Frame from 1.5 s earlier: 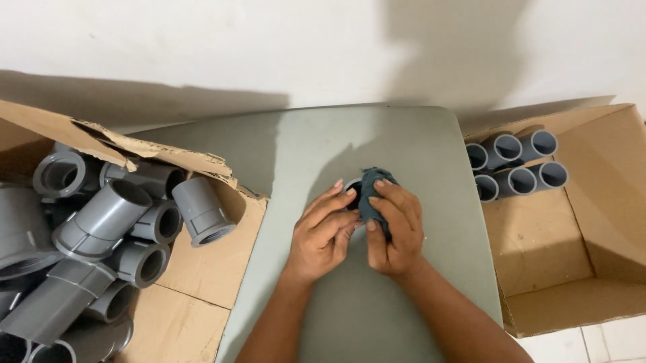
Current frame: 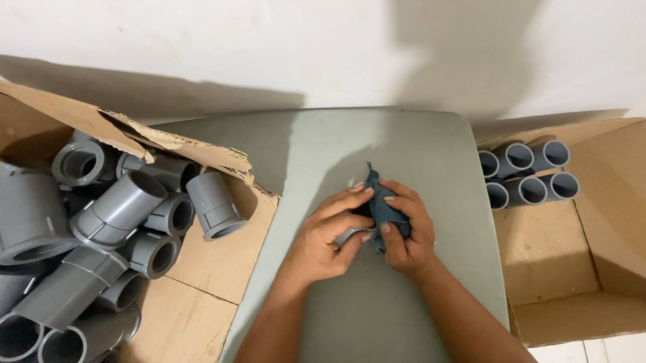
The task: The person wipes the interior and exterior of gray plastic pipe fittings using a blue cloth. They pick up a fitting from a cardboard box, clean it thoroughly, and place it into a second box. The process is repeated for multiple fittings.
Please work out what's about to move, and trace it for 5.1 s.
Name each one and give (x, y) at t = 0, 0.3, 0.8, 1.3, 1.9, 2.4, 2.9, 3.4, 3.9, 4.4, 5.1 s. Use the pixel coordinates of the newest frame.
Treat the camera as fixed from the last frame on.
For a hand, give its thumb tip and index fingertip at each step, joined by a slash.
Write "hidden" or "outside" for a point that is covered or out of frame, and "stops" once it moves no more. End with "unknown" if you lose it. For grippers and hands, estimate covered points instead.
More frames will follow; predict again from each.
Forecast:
gray plastic pipe fitting: (361, 213) (368, 210) (367, 204) (367, 201) (367, 202) (367, 205) (365, 203) stops
left hand: (371, 231)/(371, 226) (374, 228)/(368, 224) (366, 219)/(371, 221) (365, 217)/(373, 218) (368, 220)/(369, 213) (372, 226)/(371, 232) (365, 222)/(366, 222) (362, 221)/(367, 227) (365, 219)/(368, 214) stops
right hand: (387, 223)/(386, 202) (375, 230)/(382, 201) (378, 221)/(383, 199) (382, 219)/(380, 201) (381, 224)/(380, 203) (390, 216)/(384, 201) stops

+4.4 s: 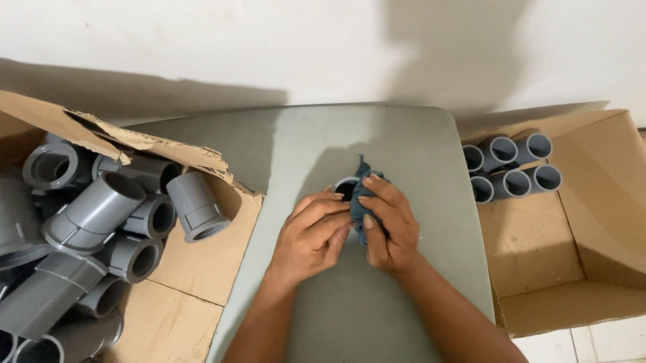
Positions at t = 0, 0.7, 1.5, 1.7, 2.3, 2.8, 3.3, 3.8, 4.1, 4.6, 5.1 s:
blue cloth: (362, 201) (361, 200) (361, 197) (362, 198) (363, 200) (363, 200) (361, 199) (367, 204) (372, 206) (378, 191) (372, 190)
left hand: (353, 219)/(354, 218) (349, 221)/(354, 216) (350, 216)/(351, 223) (350, 219)/(349, 226) (349, 218)/(351, 225) (348, 216)/(349, 226) (349, 215)/(349, 225) (354, 219)/(345, 212) (348, 218)/(345, 184) (344, 229)/(338, 197) (349, 226)/(336, 185)
right hand: (370, 215)/(362, 199) (370, 216)/(360, 200) (366, 218)/(363, 199) (369, 220)/(363, 201) (371, 216)/(365, 197) (365, 214)/(365, 197) (361, 215)/(360, 198) (371, 214)/(373, 194) (379, 216)/(383, 197) (365, 196)/(370, 180) (351, 206)/(362, 183)

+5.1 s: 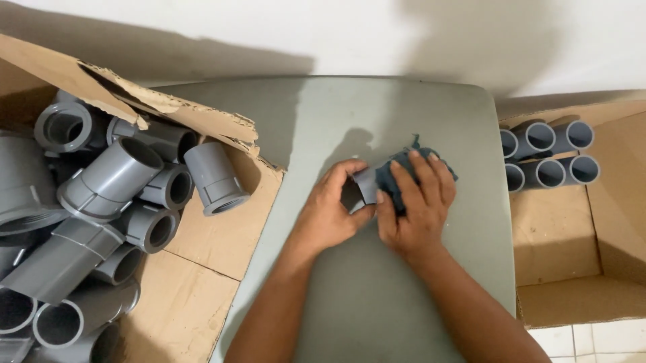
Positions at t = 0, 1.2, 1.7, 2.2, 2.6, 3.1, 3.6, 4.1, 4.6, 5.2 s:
blue cloth: (404, 174) (419, 174) (419, 172) (413, 174) (421, 180) (412, 176) (412, 180) (413, 185) (417, 176) (394, 180)
left hand: (374, 210)/(363, 166) (365, 210)/(364, 160) (369, 213)/(372, 169) (369, 212)/(374, 169) (374, 213)/(376, 174) (367, 211)/(366, 162) (364, 207)/(374, 171) (370, 211)/(373, 173) (363, 207)/(369, 176) (363, 208)/(368, 169)
right hand: (379, 190)/(393, 166) (362, 205)/(362, 183) (380, 203)/(373, 197) (394, 173)/(398, 158) (417, 166)/(428, 156) (365, 204)/(379, 173) (404, 176)/(408, 161) (412, 173)/(413, 162) (374, 203)/(375, 174) (384, 192)/(381, 173)

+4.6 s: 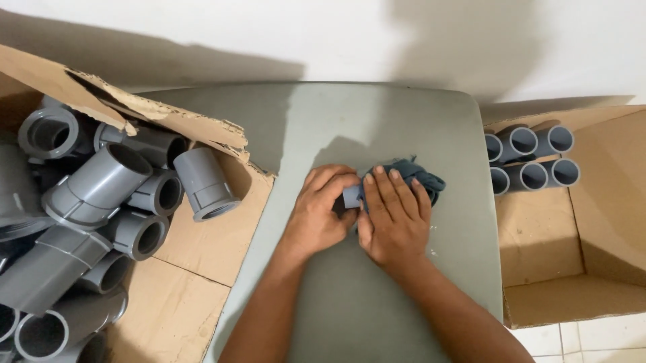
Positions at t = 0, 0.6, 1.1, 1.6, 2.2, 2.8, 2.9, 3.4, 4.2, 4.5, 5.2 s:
gray plastic pipe fitting: (360, 193) (365, 183) (370, 180) (366, 180) (370, 184) (372, 182) (374, 180) (374, 178) (370, 184) (372, 180) (365, 191)
blue cloth: (407, 178) (384, 183) (363, 180) (382, 182) (371, 185) (374, 190) (365, 194) (381, 186) (388, 184) (385, 190) (390, 179)
left hand: (355, 210)/(360, 179) (355, 210)/(359, 172) (350, 210)/(353, 168) (352, 209)/(357, 174) (354, 212)/(355, 180) (358, 213)/(361, 177) (353, 217)/(355, 161) (356, 208)/(360, 168) (360, 213)/(363, 178) (358, 216)/(358, 183) (363, 215)/(364, 179)
right hand: (365, 206)/(366, 177) (375, 194)/(371, 176) (361, 219)/(346, 203) (367, 207)/(369, 184) (360, 216)/(351, 206) (366, 215)/(359, 188) (361, 218)/(352, 194) (365, 212)/(355, 190) (386, 196)/(382, 179) (356, 212)/(352, 194) (381, 197)/(375, 182)

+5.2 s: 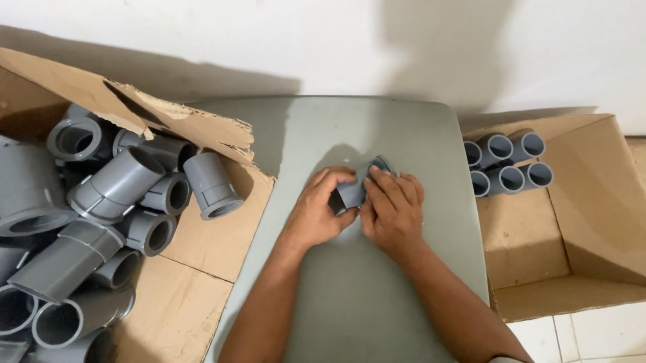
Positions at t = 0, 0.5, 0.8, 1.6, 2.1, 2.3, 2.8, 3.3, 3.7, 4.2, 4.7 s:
gray plastic pipe fitting: (357, 189) (359, 185) (358, 185) (358, 189) (345, 216) (344, 227) (342, 220) (350, 216) (361, 211) stops
blue cloth: (378, 176) (385, 181) (378, 185) (378, 191) (373, 215) (373, 229) (370, 223) (371, 209) (383, 226) (379, 218) (391, 220)
left hand: (356, 211)/(355, 177) (349, 208)/(359, 178) (354, 208)/(360, 178) (356, 211)/(357, 184) (346, 238)/(345, 209) (341, 249)/(343, 219) (342, 238)/(344, 210) (349, 236)/(348, 200) (344, 230)/(355, 199) (354, 241)/(355, 197) (356, 241)/(357, 204)
right hand: (371, 194)/(365, 179) (381, 189)/(378, 178) (374, 197)/(371, 191) (369, 196)/(371, 194) (366, 212)/(369, 212) (365, 227)/(368, 227) (362, 226)/(366, 223) (365, 222)/(360, 216) (341, 244)/(334, 231) (356, 232)/(348, 219) (351, 236)/(350, 219)

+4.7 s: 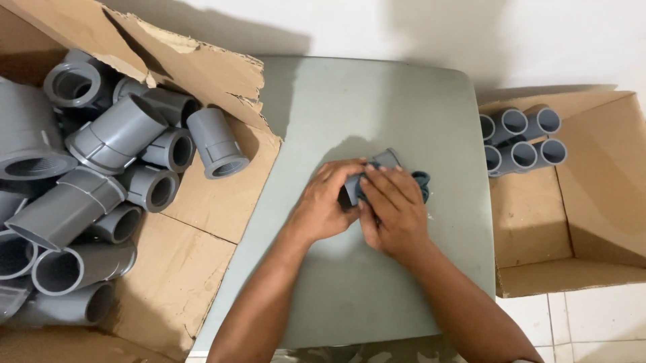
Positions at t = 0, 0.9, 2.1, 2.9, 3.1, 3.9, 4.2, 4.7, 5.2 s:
blue cloth: (403, 183) (404, 182) (389, 177) (396, 190) (402, 173) (396, 172) (406, 178) (395, 180) (385, 176)
right hand: (360, 199)/(360, 180) (362, 203)/(359, 184) (379, 195)/(371, 188) (350, 221)/(341, 213) (388, 193)/(382, 182) (397, 187)/(388, 168) (373, 197)/(368, 176) (398, 180)/(391, 162) (374, 185)/(380, 165)

